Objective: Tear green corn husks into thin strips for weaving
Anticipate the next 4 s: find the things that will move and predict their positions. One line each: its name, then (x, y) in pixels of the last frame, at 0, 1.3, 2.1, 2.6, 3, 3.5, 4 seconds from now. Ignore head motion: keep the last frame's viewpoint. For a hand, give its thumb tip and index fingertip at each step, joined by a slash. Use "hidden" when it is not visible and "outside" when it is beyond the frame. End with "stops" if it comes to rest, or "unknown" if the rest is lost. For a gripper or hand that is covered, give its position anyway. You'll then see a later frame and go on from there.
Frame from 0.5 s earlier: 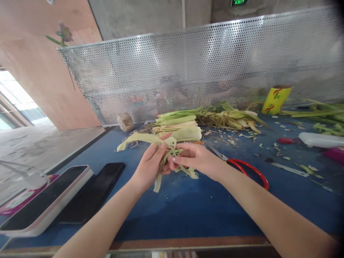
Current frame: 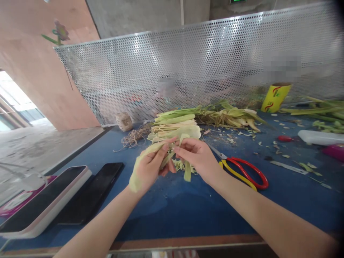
pale green corn husk strip: (172, 148) (173, 146) (175, 153) (165, 150) (167, 147) (172, 145) (168, 146)
left hand: (169, 145)/(173, 138) (177, 149)/(184, 150) (181, 156)/(182, 159) (171, 147)/(169, 150) (171, 148)/(166, 148) (176, 152)/(169, 146) (165, 150)/(165, 145)
right hand: (173, 149)/(179, 155) (179, 146)/(182, 140) (178, 145)/(179, 151) (176, 160)/(168, 153) (175, 157)/(169, 157) (178, 143)/(180, 147) (181, 151)/(187, 123)

